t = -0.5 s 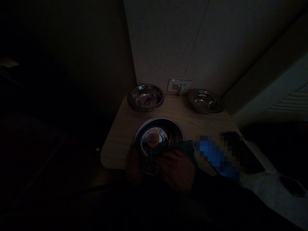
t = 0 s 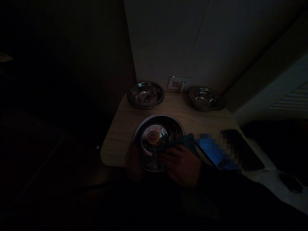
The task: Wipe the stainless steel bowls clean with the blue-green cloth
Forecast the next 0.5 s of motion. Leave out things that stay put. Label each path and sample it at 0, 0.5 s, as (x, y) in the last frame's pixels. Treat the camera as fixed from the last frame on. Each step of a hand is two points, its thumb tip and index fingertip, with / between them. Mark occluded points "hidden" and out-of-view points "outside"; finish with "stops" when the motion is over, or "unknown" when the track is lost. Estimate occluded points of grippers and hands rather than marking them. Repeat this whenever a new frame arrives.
blue-green cloth: (182, 146) (173, 152)
right hand: (162, 167)/(154, 158) (152, 168)/(144, 156)

